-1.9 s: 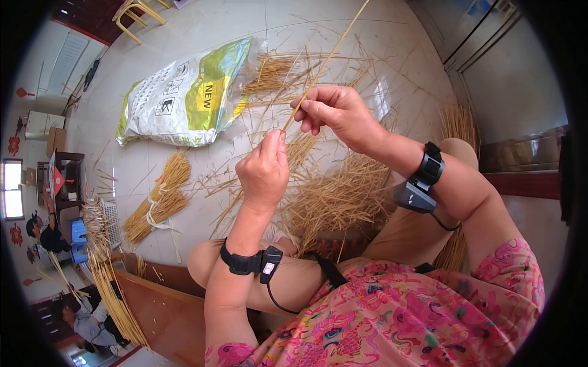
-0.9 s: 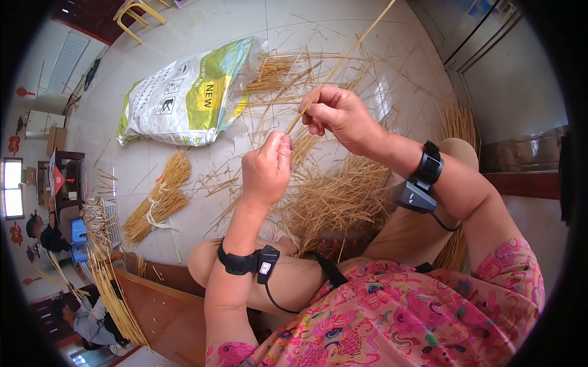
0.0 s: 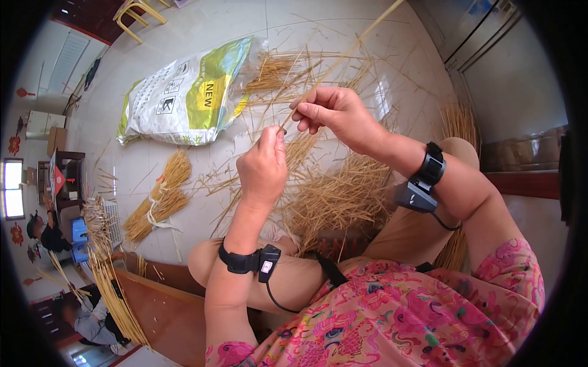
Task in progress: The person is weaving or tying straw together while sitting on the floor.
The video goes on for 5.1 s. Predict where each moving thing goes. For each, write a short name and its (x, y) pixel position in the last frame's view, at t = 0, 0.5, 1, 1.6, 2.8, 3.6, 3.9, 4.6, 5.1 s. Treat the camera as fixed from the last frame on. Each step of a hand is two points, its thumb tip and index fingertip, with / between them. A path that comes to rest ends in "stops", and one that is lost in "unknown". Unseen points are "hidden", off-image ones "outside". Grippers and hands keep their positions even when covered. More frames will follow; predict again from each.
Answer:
long straw stalk: (337, 62) (343, 63) (313, 65) (329, 63) (335, 64) (343, 67) (333, 63) (341, 67) (354, 66)
left hand: (280, 135)/(277, 132) (287, 140)/(283, 135) (276, 134)/(278, 137) (285, 136)/(288, 142) (282, 132)/(277, 130) (289, 140)/(286, 134) (285, 138)/(283, 135) (286, 139)/(287, 144) (287, 137)/(283, 134)
right hand: (301, 107)/(297, 113) (306, 108)/(302, 113) (306, 155)/(305, 148) (300, 116)/(302, 120) (299, 114)/(298, 119) (301, 121)/(298, 124) (300, 118)/(296, 121) (301, 146)/(311, 155) (293, 121)/(291, 125)

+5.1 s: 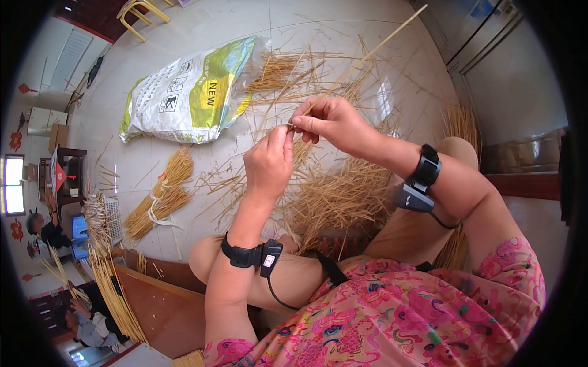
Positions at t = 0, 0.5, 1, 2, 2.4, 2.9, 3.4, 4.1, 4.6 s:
long straw stalk: (356, 66) (368, 52) (402, 29) hidden hidden hidden hidden hidden hidden
left hand: (290, 135)/(286, 131) (276, 142)/(276, 140) (274, 134)/(252, 107) (280, 157)/(274, 138) (279, 160)/(274, 141) (281, 162)/(279, 143) (277, 153)/(276, 134) (263, 168)/(260, 151) (276, 171)/(276, 152)
right hand: (296, 119)/(294, 122) (347, 46)/(342, 52) (490, 8)/(481, 3) (462, 271)/(463, 272) (480, 261)/(479, 260) (452, 328)/(449, 328) (430, 295)/(433, 291) (433, 230)/(433, 228) (406, 219)/(407, 217)

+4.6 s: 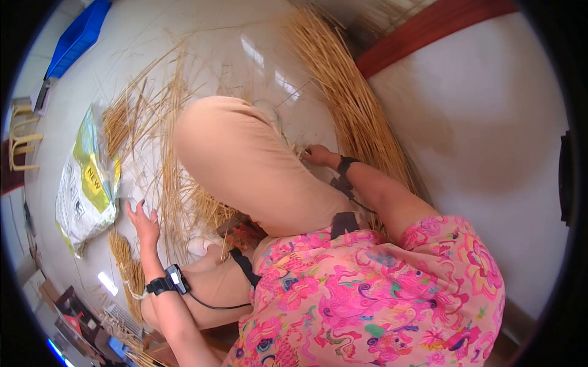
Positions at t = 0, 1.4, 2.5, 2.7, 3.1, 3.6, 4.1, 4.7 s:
long straw stalk: hidden hidden (62, 242) (67, 227) (56, 188) (64, 199) (69, 207) (67, 197)
left hand: (152, 212)/(141, 199) (168, 204)/(165, 200) (64, 249)/(64, 245) (68, 233)/(71, 228) (94, 235)/(101, 231) (92, 232)/(98, 227) (94, 236)/(101, 229) (101, 232)/(108, 229)
right hand: (301, 158)/(305, 152) (86, 195)/(90, 192) (104, 263)/(107, 256) (94, 247)/(101, 245) (54, 191)/(62, 197) (69, 212)/(78, 213) (75, 220)/(83, 218) (66, 204)/(76, 205)

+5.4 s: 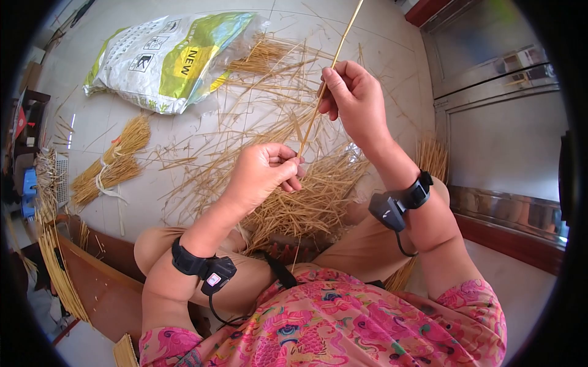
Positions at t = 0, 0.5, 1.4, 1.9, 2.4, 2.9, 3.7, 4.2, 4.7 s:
long straw stalk: (332, 68) (338, 63) (350, 62) (352, 55) (306, 50) (321, 47) (304, 56) (325, 59) (331, 58)
left hand: (298, 161)/(300, 165) (288, 155)/(293, 161) (287, 148)/(294, 156) (280, 183)/(278, 174) (284, 131)/(290, 133) (285, 131)/(289, 134) (286, 130)/(293, 142) (293, 139)/(299, 156) (293, 138)/(301, 150)
right hand: (325, 70)/(325, 84) (331, 66)/(327, 80) (349, 58)/(340, 69) (351, 56)/(339, 63) (290, 113)/(282, 114) (294, 108)/(290, 113) (290, 123)/(290, 123) (327, 73)/(317, 76) (336, 66)/(326, 73)

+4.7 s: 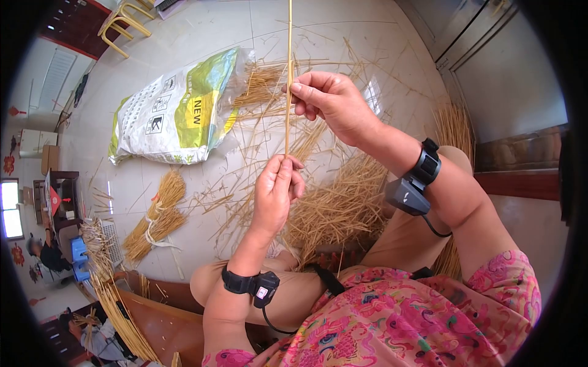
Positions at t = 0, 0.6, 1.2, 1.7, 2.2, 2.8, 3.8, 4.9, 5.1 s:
long straw stalk: (289, 78) (277, 80) (281, 82) (277, 84) (286, 84) (283, 82) (291, 81) (278, 85) (277, 85)
left hand: (287, 160)/(299, 168) (280, 157)/(291, 164) (280, 157)/(291, 157) (278, 156)/(289, 160) (281, 160)/(286, 157) (278, 155)/(292, 161) (279, 157)/(290, 156) (277, 157)/(295, 168) (275, 157)/(294, 165)
right hand: (294, 85)/(290, 94) (279, 132)/(283, 140) (281, 131)/(278, 138) (279, 142)/(283, 148) (281, 150)/(284, 154) (281, 150)/(280, 152) (280, 145)/(278, 151) (284, 146)/(285, 153) (283, 143)/(283, 151)

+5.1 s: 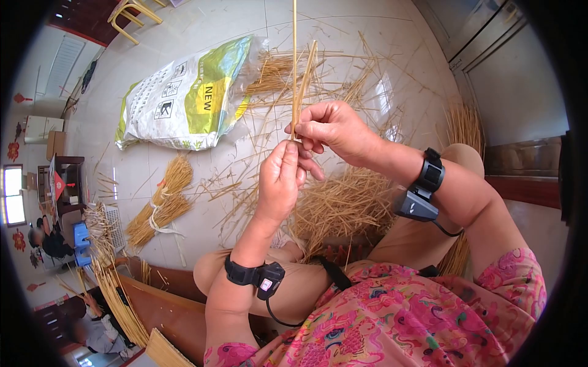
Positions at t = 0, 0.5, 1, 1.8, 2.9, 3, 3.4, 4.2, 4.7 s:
long straw stalk: (295, 69) (292, 70) (301, 71) (298, 55) (343, 52) (346, 54) (347, 64) (345, 65) (343, 63)
left hand: (289, 142)/(308, 151) (290, 144)/(307, 159) (294, 147)/(309, 164) (287, 141)/(300, 153) (280, 140)/(279, 133) (283, 139)/(281, 133) (288, 140)/(285, 136) (291, 140)/(288, 137) (295, 141)/(293, 140)
right hand: (299, 128)/(298, 136) (297, 131)/(294, 137) (297, 128)/(299, 138) (312, 89)/(310, 85) (306, 104)/(302, 110) (303, 113)/(302, 120) (298, 132)/(299, 139) (304, 125)/(305, 133) (303, 124)/(305, 130)

